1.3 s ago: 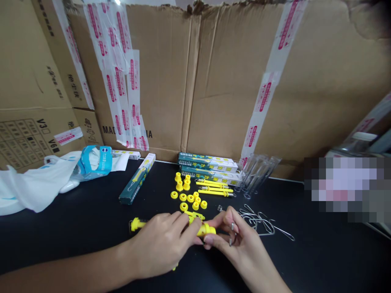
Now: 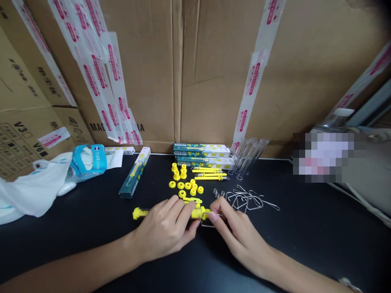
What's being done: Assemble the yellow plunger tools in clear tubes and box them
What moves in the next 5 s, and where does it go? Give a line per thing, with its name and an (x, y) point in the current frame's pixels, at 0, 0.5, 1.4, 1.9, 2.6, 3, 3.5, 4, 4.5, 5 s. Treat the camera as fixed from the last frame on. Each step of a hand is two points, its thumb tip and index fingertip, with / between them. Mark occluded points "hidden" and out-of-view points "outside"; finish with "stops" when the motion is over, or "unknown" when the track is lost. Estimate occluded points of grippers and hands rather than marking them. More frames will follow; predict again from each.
metal wire loop handle: (211, 221) (209, 222) (205, 222) (205, 212) (207, 213) (202, 211) (204, 208) (204, 213) (205, 217) (205, 219)
left hand: (196, 218)/(195, 207) (205, 225)/(196, 209) (203, 221)/(193, 219) (204, 223)/(196, 219) (210, 231)/(201, 216) (196, 214)/(197, 208) (198, 217)/(199, 204) (203, 220)/(199, 209) (199, 219)/(199, 206) (198, 220)/(200, 211)
right hand: (211, 212)/(213, 222) (210, 212)/(212, 221) (224, 224)/(199, 214) (217, 215)/(208, 224) (219, 217)/(202, 217) (207, 228)/(198, 210) (210, 221)/(201, 209) (213, 218)/(201, 212) (208, 227)/(201, 215) (210, 229)/(203, 221)

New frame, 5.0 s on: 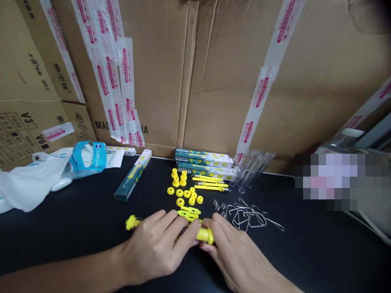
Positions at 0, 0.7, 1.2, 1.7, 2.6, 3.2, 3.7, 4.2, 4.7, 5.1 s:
yellow plunger tool in clear tube: (170, 230) (172, 224) (173, 228) (192, 210) (203, 215) (197, 206) (195, 206) (195, 208) (210, 218) (241, 188)
metal wire loop handle: (203, 233) (204, 236) (204, 231) (217, 233) (241, 238) (224, 216) (223, 208) (238, 201) (253, 193) (308, 191)
left hand: (195, 233)/(198, 223) (196, 228)/(198, 218) (191, 229)/(194, 224) (171, 201)/(176, 196) (186, 222)/(170, 221) (180, 212)/(168, 221) (181, 213)/(166, 220) (184, 217)/(167, 222) (195, 234)/(185, 231) (190, 157)/(189, 153)
right hand: (208, 245)/(200, 234) (212, 239)/(203, 224) (213, 243)/(212, 249) (223, 220)/(224, 218) (250, 208)/(241, 214) (222, 226)/(226, 190) (242, 193)/(227, 190) (230, 207)/(227, 195) (233, 206)/(224, 191) (273, 183)/(261, 174)

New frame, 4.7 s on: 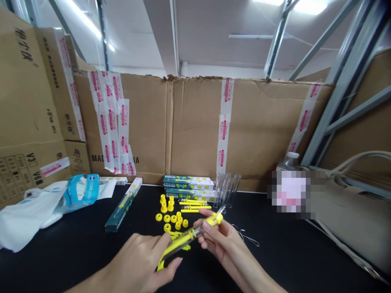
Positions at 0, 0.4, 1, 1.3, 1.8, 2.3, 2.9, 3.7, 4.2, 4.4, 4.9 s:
yellow plunger tool in clear tube: (189, 236) (211, 207) (216, 205) (219, 206) (228, 196) (235, 195) (233, 197) (221, 200) (226, 199) (226, 200) (214, 207)
metal wire loop handle: (221, 211) (251, 205) (250, 192) (249, 188) (259, 186) (267, 184) (268, 186) (233, 197) (235, 195) (237, 194) (224, 201)
long teal and white product box: (188, 179) (189, 180) (187, 177) (165, 177) (169, 208) (170, 207) (168, 207) (167, 205) (166, 207) (167, 207) (165, 214)
left hand: (177, 252)/(170, 252) (176, 183)/(175, 180) (168, 176)/(169, 171) (145, 180)/(147, 176) (140, 201)/(149, 199) (142, 202)/(148, 202) stops
right hand: (205, 222)/(201, 212) (229, 201)/(225, 195) (233, 197)/(232, 181) (233, 195)/(235, 178) (243, 188)/(245, 177) (250, 187)/(253, 177) (246, 190)/(254, 177) (240, 194)/(235, 184) (237, 193)/(241, 187) (238, 193)/(241, 189) (223, 202)/(228, 191)

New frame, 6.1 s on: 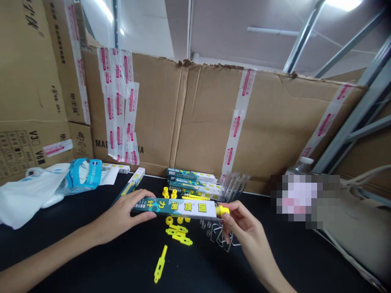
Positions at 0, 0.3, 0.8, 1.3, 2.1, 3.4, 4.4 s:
yellow plunger tool in clear tube: (220, 211) (218, 208) (213, 202) hidden hidden hidden hidden
long teal and white product box: (174, 208) (174, 207) (171, 202) (173, 207) (174, 209) (171, 212) (143, 191)
left hand: (154, 211)/(156, 202) (155, 214)/(156, 200) (154, 210)/(154, 198) (154, 213)/(158, 198) (155, 215)/(158, 200) (152, 220)/(154, 205) (144, 199)/(147, 190)
right hand: (222, 212)/(220, 211) (221, 210)/(219, 201) (217, 215)/(215, 202) (213, 219)/(212, 216) (217, 213)/(218, 200) (218, 219)/(211, 205) (204, 249)/(196, 222)

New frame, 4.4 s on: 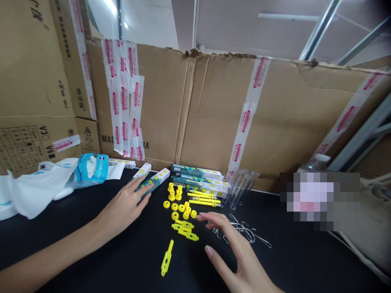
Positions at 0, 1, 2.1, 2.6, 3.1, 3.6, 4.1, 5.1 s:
long teal and white product box: (148, 186) (136, 185) (137, 188) stops
flat yellow slotted plastic piece: (167, 258) (167, 258) (167, 258) (167, 231) (175, 240) (182, 226) (184, 229) (184, 233)
flat yellow slotted plastic piece: (186, 234) (186, 234) (186, 234) (188, 233) (194, 236) (186, 232) (183, 236) (183, 236)
left hand: (150, 193)/(153, 185) (133, 195)/(146, 184) (168, 234)/(169, 227) (169, 229)/(167, 232) (172, 242)/(176, 240) (179, 232)/(182, 228) (176, 233)/(180, 227) (176, 235)/(172, 242)
right hand: (211, 245)/(203, 219) (208, 257)/(189, 242) (199, 253)/(184, 252) (203, 237)/(193, 236) (199, 237)/(193, 237) (200, 240)/(187, 233) (192, 241)/(189, 222) (196, 247)/(192, 249)

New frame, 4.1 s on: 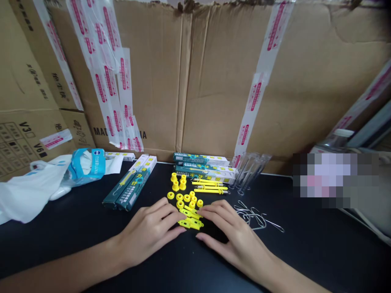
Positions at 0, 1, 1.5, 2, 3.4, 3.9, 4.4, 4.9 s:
yellow plunger rod with spring: (211, 191) (211, 191) (211, 191) (211, 191) (191, 215) (191, 214) (190, 216) (188, 224)
yellow ring cap: (180, 204) (180, 204) (180, 204) (180, 204) (173, 209) (174, 210) (178, 213) (181, 222)
left hand: (183, 227)/(186, 220) (182, 230)/(178, 238) (178, 220)/(152, 232) (170, 208)/(168, 214) (173, 212)/(178, 207) (178, 217)/(175, 207) (181, 222)/(181, 211) (189, 234)/(182, 221)
right hand: (200, 234)/(195, 214) (205, 240)/(201, 243) (212, 216)/(225, 230) (225, 193)/(222, 192) (214, 224)/(201, 213) (213, 224)/(200, 213) (211, 224)/(201, 217) (204, 230)/(197, 225)

